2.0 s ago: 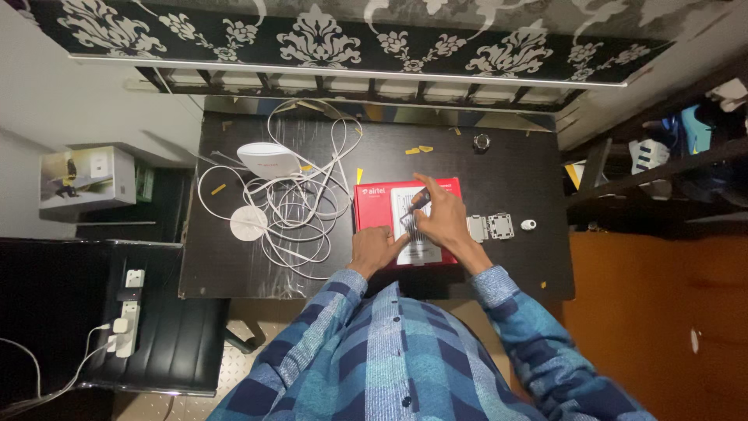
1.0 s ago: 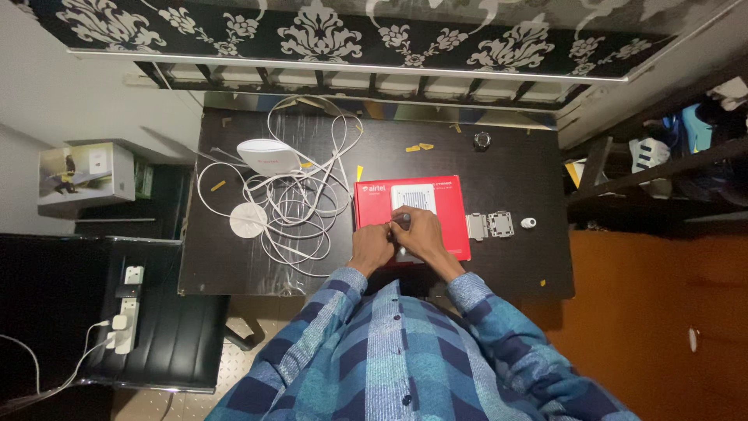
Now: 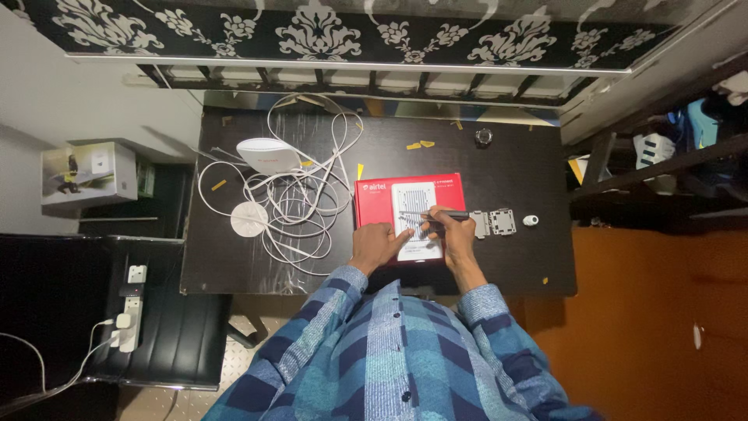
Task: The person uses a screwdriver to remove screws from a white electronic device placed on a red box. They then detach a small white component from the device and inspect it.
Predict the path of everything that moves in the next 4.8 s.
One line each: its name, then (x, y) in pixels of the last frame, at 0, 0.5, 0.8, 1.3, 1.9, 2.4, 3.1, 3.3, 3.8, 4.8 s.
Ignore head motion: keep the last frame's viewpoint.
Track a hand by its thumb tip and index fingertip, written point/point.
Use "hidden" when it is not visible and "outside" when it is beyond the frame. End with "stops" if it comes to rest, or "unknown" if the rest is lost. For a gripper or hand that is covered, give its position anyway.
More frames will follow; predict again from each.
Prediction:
black-handled screwdriver: (436, 215) (439, 216) (444, 216) (450, 220) (478, 224) (518, 229) (522, 236) (508, 223) (464, 202) (460, 205)
white vented electronic device: (417, 221) (417, 221) (417, 221) (417, 221) (417, 221) (417, 221) (417, 221) (417, 221) (422, 217) (415, 204)
left hand: (412, 234)/(388, 246) (413, 235)/(388, 245) (411, 234)/(388, 244) (418, 224)/(413, 221) (464, 225)/(455, 224) (478, 243)/(476, 232) (476, 239)/(473, 227) (474, 232)/(472, 221) (434, 252)/(428, 207) (426, 237)/(420, 191)
right hand: (434, 213)/(431, 209) (438, 214)/(435, 212) (446, 214)/(437, 212) (454, 215)/(445, 218) (459, 224)/(458, 223) (500, 222)/(502, 224) (514, 218)/(503, 219) (521, 204)/(495, 211) (463, 196)/(449, 201) (450, 203)/(450, 203)

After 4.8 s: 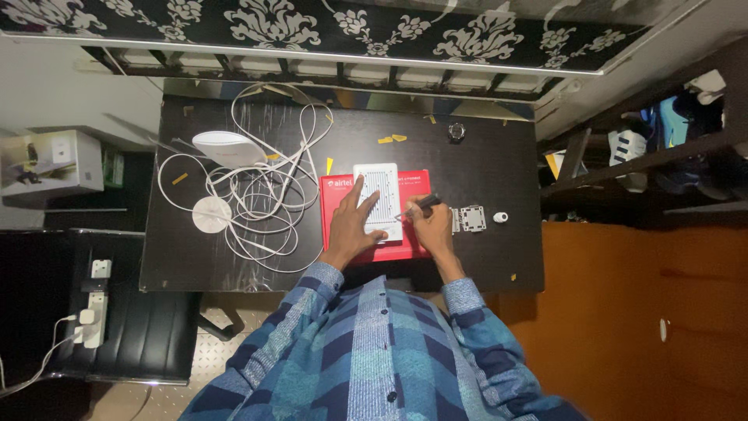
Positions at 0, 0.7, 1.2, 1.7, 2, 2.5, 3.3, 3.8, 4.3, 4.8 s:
black-handled screwdriver: (420, 207) (403, 211) (405, 210) (408, 212) (404, 212) (404, 213) (411, 225) (414, 229) (414, 229) (408, 225)
left hand: (385, 240)/(377, 193) (387, 224)/(387, 209) (385, 222)/(390, 215) (389, 228)/(389, 207) (392, 230)/(354, 192) (392, 231)/(353, 192) (384, 232)/(359, 213) stops
right hand: (409, 204)/(410, 204) (386, 210)/(401, 210) (390, 213)/(405, 213) (402, 202)/(408, 193) (397, 210)/(404, 196) (395, 209)/(404, 203) (406, 226)/(413, 220) (412, 226)/(417, 227) (415, 234)/(409, 225) (406, 218)/(409, 205)

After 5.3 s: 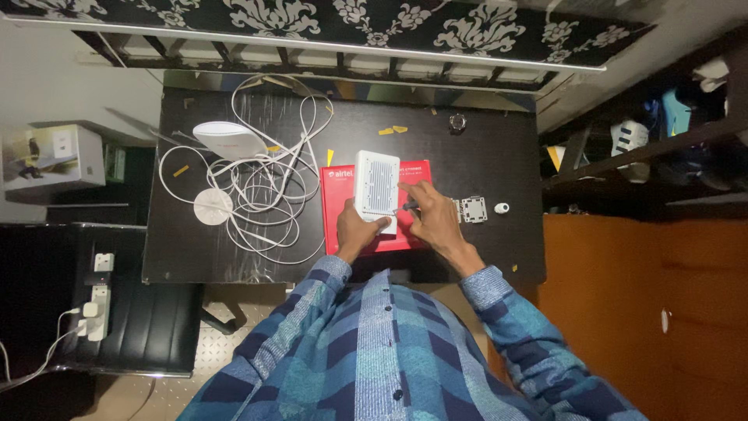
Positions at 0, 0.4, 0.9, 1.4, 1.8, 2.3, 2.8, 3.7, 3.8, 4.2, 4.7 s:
black-handled screwdriver: (411, 207) (413, 207) (417, 207) (417, 205) (416, 203) (419, 198) (398, 201) (391, 202) stops
right hand: (413, 211)/(400, 184) (408, 197)/(420, 185) (414, 211)/(427, 173) (413, 209)/(428, 176) (415, 207)/(420, 192) (413, 201)/(414, 195) (391, 203)/(390, 197) (385, 205)/(397, 192) (386, 206)/(396, 197) (390, 208)/(400, 201) (386, 206)/(398, 189)

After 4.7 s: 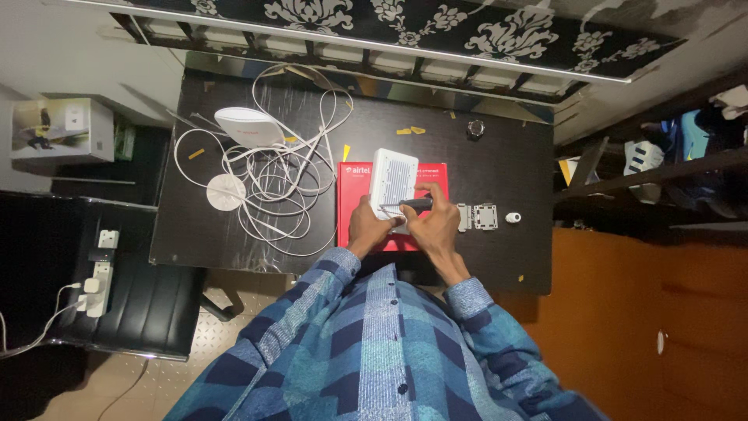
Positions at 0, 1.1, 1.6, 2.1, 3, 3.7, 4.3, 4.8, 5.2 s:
black-handled screwdriver: (409, 205) (404, 204) (394, 202) (404, 207) (399, 213) (403, 211) stops
left hand: (401, 220)/(375, 202) (404, 221)/(375, 203) (400, 219)/(372, 198) (399, 223)/(374, 216) (393, 235)/(372, 230) (388, 243)/(375, 229) stops
right hand: (403, 205)/(418, 189) (401, 208)/(407, 203) (397, 212)/(394, 193) (401, 212)/(401, 182) (405, 222)/(399, 182) (408, 217)/(416, 178) (406, 219)/(426, 188) (405, 208)/(421, 201) (405, 215)/(421, 188)

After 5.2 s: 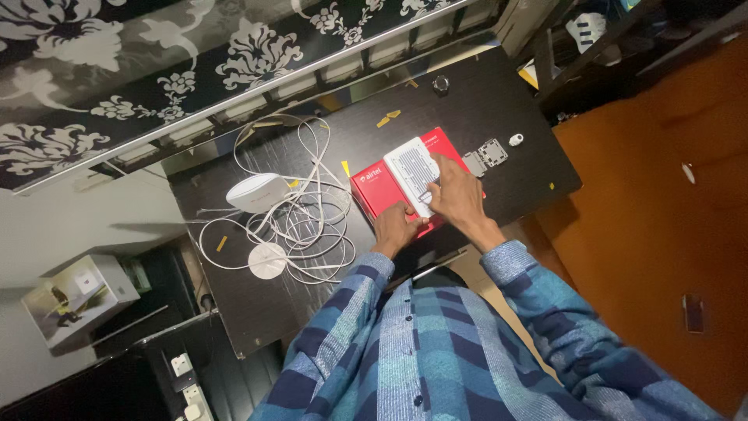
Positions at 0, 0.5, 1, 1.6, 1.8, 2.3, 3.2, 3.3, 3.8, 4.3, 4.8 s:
left hand: (427, 222)/(409, 214) (426, 224)/(408, 215) (425, 220)/(409, 213) (422, 209)/(402, 212) (421, 208)/(400, 209) (419, 207)/(400, 204) (418, 207)/(400, 201) (418, 207)/(399, 204) (416, 206)/(398, 203) (414, 207)/(396, 204) (420, 207)/(401, 210)
right hand: (431, 187)/(433, 155) (427, 179)/(436, 173) (429, 193)/(429, 158) (431, 186)/(420, 153) (422, 179)/(421, 160) (442, 185)/(412, 160) (435, 192)/(408, 165) (419, 188)/(415, 166) (432, 192)/(406, 167) (428, 188)/(405, 151) (429, 184)/(415, 153)

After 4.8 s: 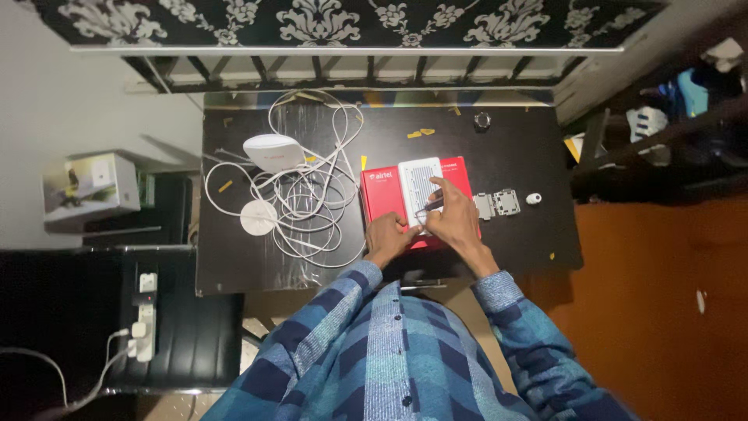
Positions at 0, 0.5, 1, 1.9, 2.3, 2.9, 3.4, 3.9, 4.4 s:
right hand: (435, 209)/(432, 176) (427, 223)/(437, 188) (430, 214)/(436, 178) (437, 203)/(433, 170) (437, 209)/(429, 200) (435, 211)/(438, 206) (431, 211)/(434, 203) (430, 210)/(436, 199) (434, 218)/(428, 213)

